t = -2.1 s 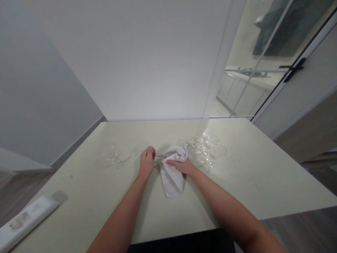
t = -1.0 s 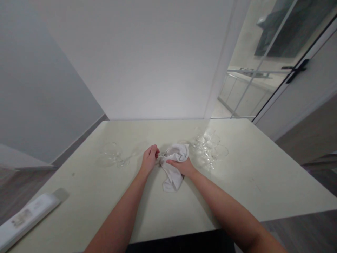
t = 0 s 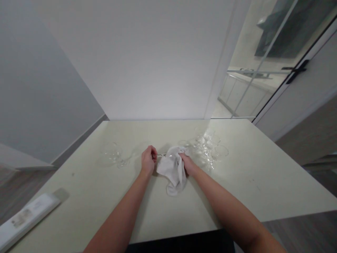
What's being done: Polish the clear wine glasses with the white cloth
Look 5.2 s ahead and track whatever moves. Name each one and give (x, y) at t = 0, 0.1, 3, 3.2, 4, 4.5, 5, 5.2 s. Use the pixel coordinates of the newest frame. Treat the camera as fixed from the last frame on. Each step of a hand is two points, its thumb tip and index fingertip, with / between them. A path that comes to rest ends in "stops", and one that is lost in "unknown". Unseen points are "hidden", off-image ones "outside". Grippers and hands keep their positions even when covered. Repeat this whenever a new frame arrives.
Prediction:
white cloth: (173, 171) (173, 172) hidden hidden hidden (178, 166) (176, 170) (175, 172)

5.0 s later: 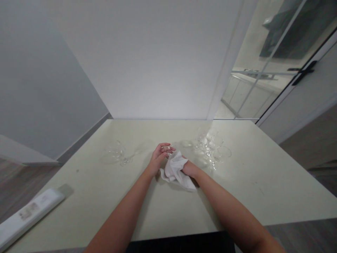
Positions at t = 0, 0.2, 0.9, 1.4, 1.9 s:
left hand: (168, 153)/(170, 146) (170, 152)/(169, 146) (166, 149)/(166, 144) (171, 157)/(162, 141) (172, 159)/(160, 142)

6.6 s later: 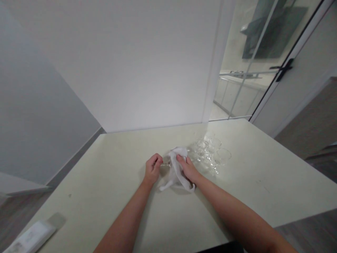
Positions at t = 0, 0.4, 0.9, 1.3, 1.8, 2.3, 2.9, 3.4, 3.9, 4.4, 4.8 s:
white cloth: (177, 171) (176, 173) (177, 174) (177, 173) (177, 174) (175, 173) (177, 172) (178, 173) (181, 174) (178, 180) (178, 183)
clear wine glass: (172, 163) (172, 163) (172, 165) (172, 165) (172, 165) (171, 163) (170, 164) (172, 163) (173, 167) (172, 166) (173, 170)
left hand: (161, 159)/(162, 164) (160, 152)/(162, 163) (159, 154)/(160, 165) (161, 154)/(161, 164) (162, 154)/(161, 164) (159, 152)/(162, 163) (161, 152)/(165, 160) (162, 156)/(163, 164) (166, 166)/(167, 168) (158, 157)/(162, 165) (163, 169)/(163, 170)
right hand: (177, 156)/(175, 155) (174, 161)/(175, 156) (174, 162)/(174, 158) (174, 162)/(175, 158) (175, 161)/(175, 158) (173, 168)/(175, 157) (174, 172)/(176, 157) (175, 165)/(178, 156) (179, 158)/(178, 158) (179, 165)/(177, 165) (175, 169)/(175, 167)

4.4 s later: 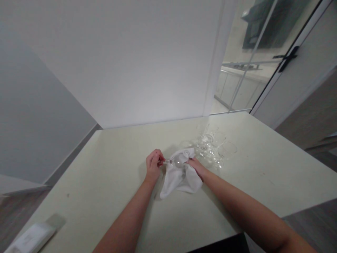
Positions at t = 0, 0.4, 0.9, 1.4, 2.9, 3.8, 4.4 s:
white cloth: (181, 175) (181, 178) (181, 178) (180, 177) (179, 162) (180, 165) (180, 165)
left hand: (160, 153)/(163, 161) (165, 165)/(165, 166) (163, 162)/(164, 165) (163, 154)/(165, 162) (173, 166)/(171, 156) (175, 160)/(172, 150) (173, 160)/(172, 149)
right hand: (182, 160)/(179, 160) (177, 164)/(177, 162) (177, 164)/(177, 163) (178, 169)/(175, 165) (173, 168)/(173, 162) stops

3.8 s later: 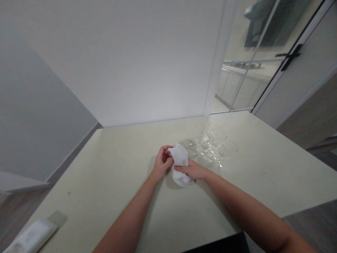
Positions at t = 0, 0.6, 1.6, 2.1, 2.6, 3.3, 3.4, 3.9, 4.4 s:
white cloth: (180, 164) (181, 164) (181, 164) (179, 165) (180, 167) (181, 168) stops
clear wine glass: (171, 156) (171, 156) (171, 155) (159, 152) (162, 154) stops
left hand: (175, 159)/(172, 149) (173, 159)/(172, 148) (176, 159)/(173, 147) (151, 147)/(153, 144) (166, 155)/(154, 144) stops
right hand: (174, 169)/(172, 162) (174, 169)/(171, 162) (175, 167)/(171, 161) (180, 155)/(177, 156) (178, 160)/(175, 158) (175, 163)/(174, 160) (175, 164)/(174, 160) (175, 164)/(174, 160) (176, 163)/(175, 162)

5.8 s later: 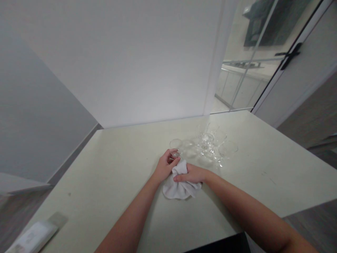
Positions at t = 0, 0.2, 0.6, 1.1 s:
right hand: (174, 181)/(168, 169) (174, 181)/(171, 174) stops

